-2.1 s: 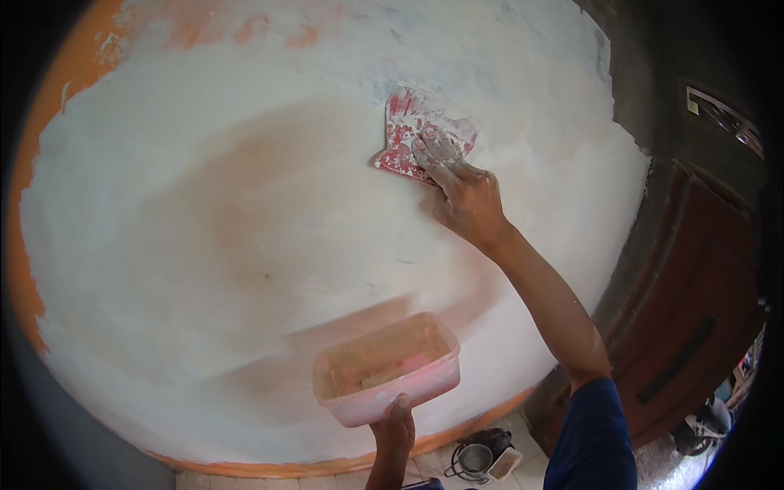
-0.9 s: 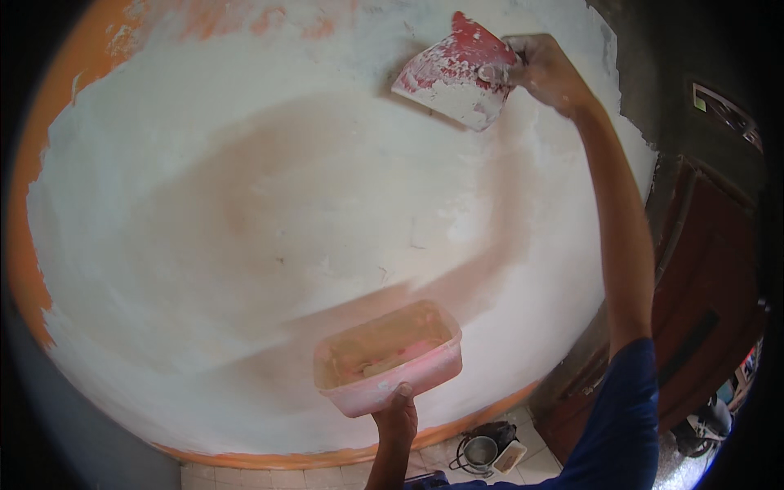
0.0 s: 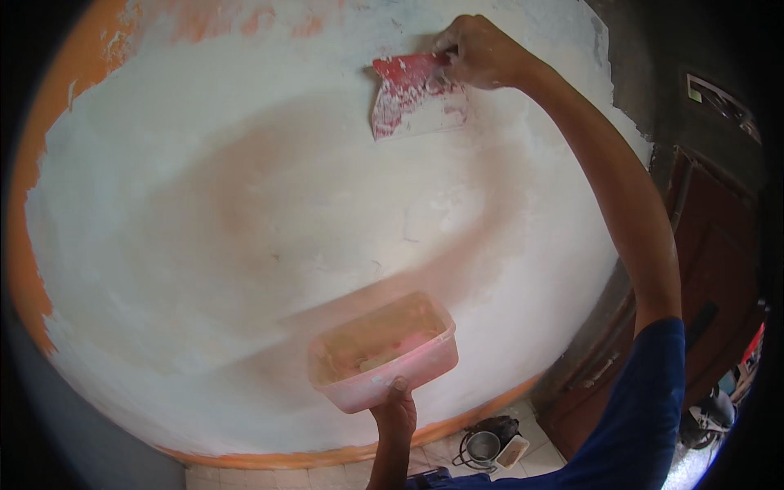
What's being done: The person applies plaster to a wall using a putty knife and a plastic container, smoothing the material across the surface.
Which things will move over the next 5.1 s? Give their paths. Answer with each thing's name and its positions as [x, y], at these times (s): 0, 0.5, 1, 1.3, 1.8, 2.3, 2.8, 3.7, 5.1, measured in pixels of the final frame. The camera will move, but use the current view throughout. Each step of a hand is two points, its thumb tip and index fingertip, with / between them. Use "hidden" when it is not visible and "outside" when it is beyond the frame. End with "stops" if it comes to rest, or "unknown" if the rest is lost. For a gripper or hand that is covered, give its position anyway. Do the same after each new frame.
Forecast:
red plastic putty knife: [418, 96] [463, 68] outside [466, 54] [438, 53] [435, 46] [446, 77] [435, 24] [509, 18]
left hand: [399, 381]/[375, 362] [398, 383]/[372, 366] [397, 377]/[370, 360] [395, 378]/[372, 360] [393, 378]/[367, 363] [388, 383]/[359, 365] [387, 381]/[360, 364] [395, 382]/[371, 365] [404, 378]/[380, 363]
right hand: [448, 61]/[449, 49] [503, 61]/[509, 51] outside [499, 64]/[500, 50] [469, 42]/[469, 31] [456, 25]/[463, 7] [476, 60]/[487, 52] [479, 8]/[485, 4] [535, 15]/[542, 14]

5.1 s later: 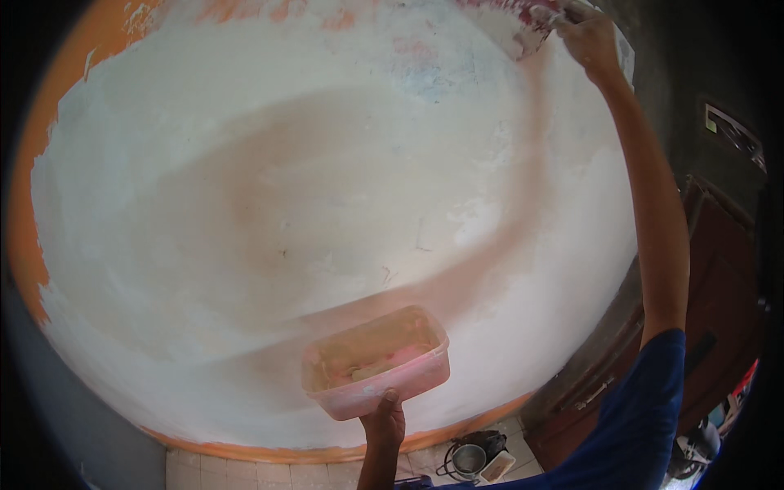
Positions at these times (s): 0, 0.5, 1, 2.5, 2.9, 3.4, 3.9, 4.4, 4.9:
red plastic putty knife: [514, 21] [431, 77] [468, 258] [452, 219] [446, 278] [449, 223] [444, 353] [446, 257] [465, 224]
pink translucent plastic container: [376, 363] [374, 360] [383, 382] [394, 428] [395, 425] [381, 429] [388, 428] [379, 432] [381, 433]
left hand: [390, 393]/[366, 376] [390, 393]/[367, 375] [394, 417]/[377, 398] [397, 447]/[389, 424] [393, 451]/[388, 429] [379, 458]/[373, 436] [386, 456]/[380, 433] [382, 460]/[377, 436] [381, 463]/[377, 439]
right hand: [543, 18]/[550, 18] [475, 62]/[477, 51] [503, 275]/[498, 262] [450, 255]/[446, 227] [449, 308]/[442, 287] [448, 259]/[446, 236] [452, 360]/[446, 348] [451, 277]/[449, 267] [479, 259]/[478, 241]

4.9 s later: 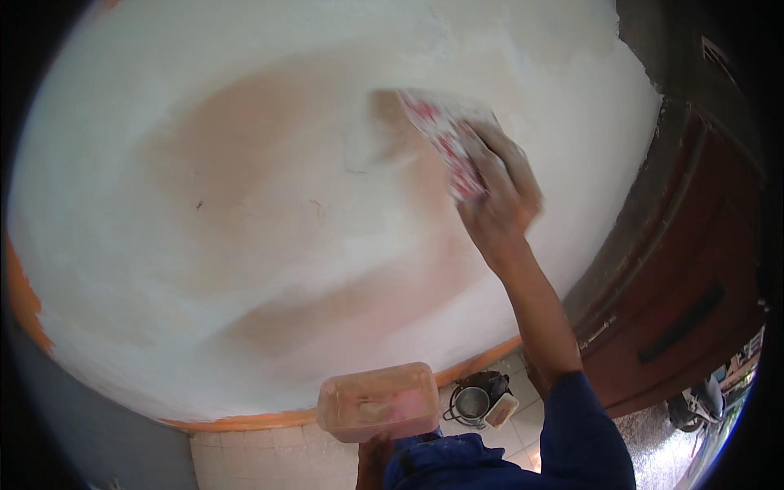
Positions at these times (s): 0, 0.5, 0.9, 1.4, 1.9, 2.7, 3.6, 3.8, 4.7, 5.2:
red plastic putty knife: [450, 135] [422, 291] [457, 138] [432, 276] [467, 130] [414, 223] [444, 269] [424, 230] [470, 283] [463, 235]
pink translucent plastic container: [377, 402] [365, 402] [361, 402] [370, 399] [368, 399] [361, 396] [363, 406] [363, 408] [356, 397] [356, 403]
left hand: [381, 436]/[374, 408] [368, 439]/[361, 410] [362, 437]/[359, 415] [375, 437]/[367, 406] [372, 434]/[365, 407] [370, 432]/[361, 404] [365, 440]/[362, 414] [368, 440]/[362, 412] [357, 431]/[356, 405] [360, 437]/[354, 406]
right hand: [473, 180]/[469, 154] [426, 313]/[425, 302] [467, 178]/[473, 157] [439, 291]/[437, 287] [477, 167]/[475, 152] [424, 249]/[422, 236] [449, 288]/[445, 274] [432, 244]/[427, 239] [464, 305]/[463, 301] [473, 269]/[467, 261]

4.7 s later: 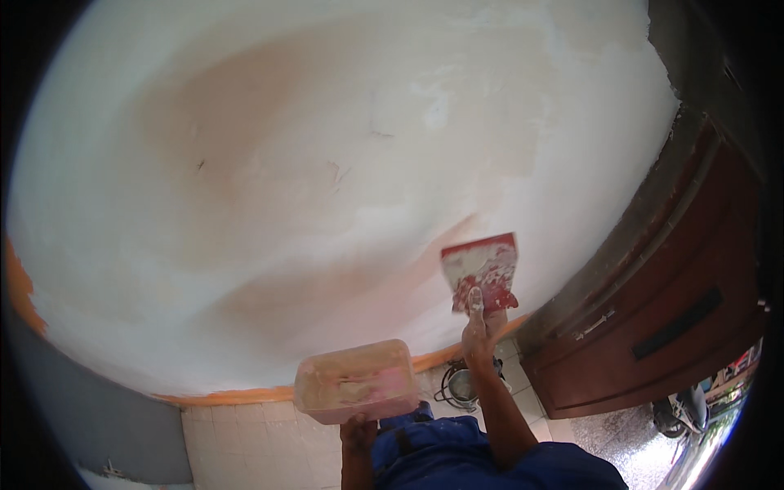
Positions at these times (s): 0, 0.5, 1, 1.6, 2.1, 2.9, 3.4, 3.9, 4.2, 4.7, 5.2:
red plastic putty knife: [481, 271] [481, 221] [449, 210] [453, 207] [433, 223] [448, 195] [443, 215] [445, 220] outside outside hidden
pink translucent plastic container: [356, 382] [357, 388] [366, 389] [371, 390] [366, 388] [358, 383] [352, 359] [282, 348] [198, 304] [82, 176] hidden
left hand: [357, 418]/[356, 390] [360, 424]/[354, 391] [370, 427]/[364, 394] [376, 427]/[370, 395] unknown
right hand: [474, 292]/[473, 289] [490, 258]/[484, 249] [471, 246]/[465, 214] [467, 236]/[472, 221] [465, 233]/[453, 230] [452, 216]/[442, 226] [438, 240]/[441, 241] [450, 237]/[450, 238] [478, 7]/[476, 12] outside unknown

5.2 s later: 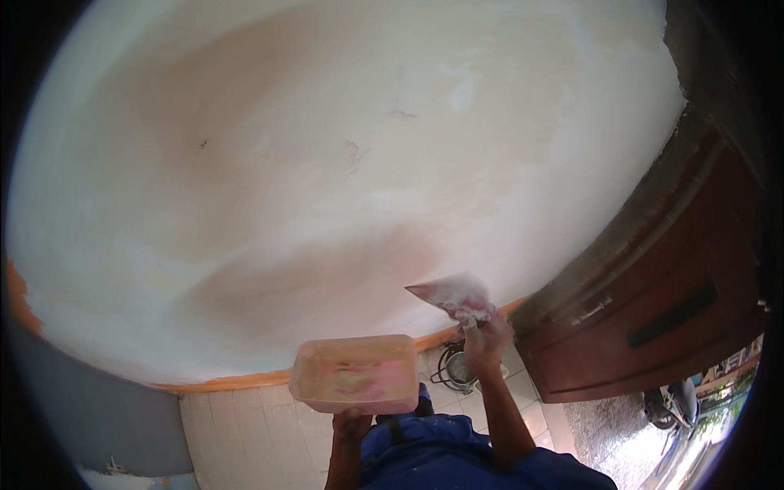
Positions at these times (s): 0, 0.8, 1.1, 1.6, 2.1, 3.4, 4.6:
red plastic putty knife: [454, 296] [443, 289] [479, 256] [442, 164] [447, 212] outside outside
pink translucent plastic container: [355, 374] [333, 390] [344, 392] [342, 379] [311, 345] [219, 325] [54, 279]
left hand: [348, 412]/[351, 374] [328, 444]/[332, 386] [338, 440]/[343, 389] [338, 426]/[339, 380] [289, 403]/[301, 350] [185, 392]/[219, 325] unknown
right hand: [464, 319]/[463, 314] [472, 310]/[480, 284] [508, 257]/[492, 231] [468, 170]/[465, 168] [458, 222]/[458, 222] outside/[426, 16] outside

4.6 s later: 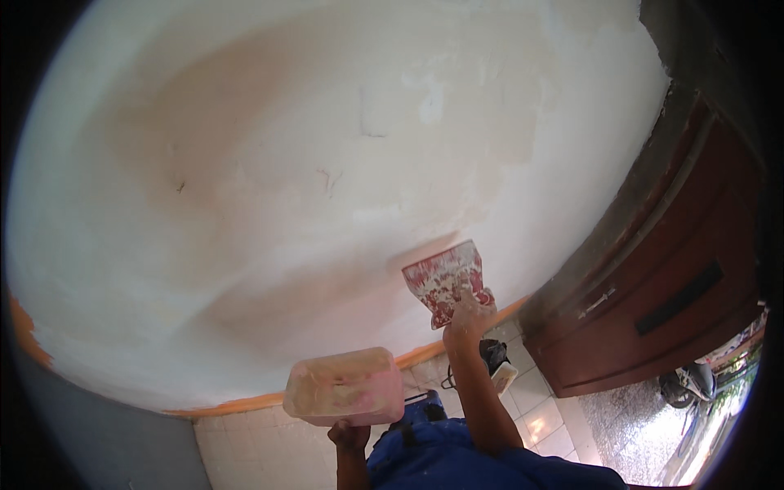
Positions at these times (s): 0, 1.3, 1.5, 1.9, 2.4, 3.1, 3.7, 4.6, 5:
red plastic putty knife: [447, 283] [435, 266] [441, 300] [404, 242] [416, 294] [439, 281] [461, 313] [464, 310] [470, 322]
pink translucent plastic container: [344, 387] [341, 388] [344, 385] [346, 384] [328, 382] [332, 390] [350, 386] [370, 389] [405, 400]
left hand: [339, 423]/[338, 383] [333, 423]/[336, 386] [333, 420]/[338, 384] [339, 416]/[341, 381] [318, 419]/[322, 378] [329, 422]/[328, 388] [345, 413]/[346, 383] [353, 413]/[360, 383] [364, 403]/[369, 371]
right hand: [463, 275]/[468, 276] [449, 267]/[456, 271] [453, 295]/[458, 294] [420, 248]/[426, 244] [432, 292]/[438, 300] [456, 280]/[460, 281] [473, 305]/[472, 307] [478, 303]/[468, 296] [484, 311]/[481, 310]

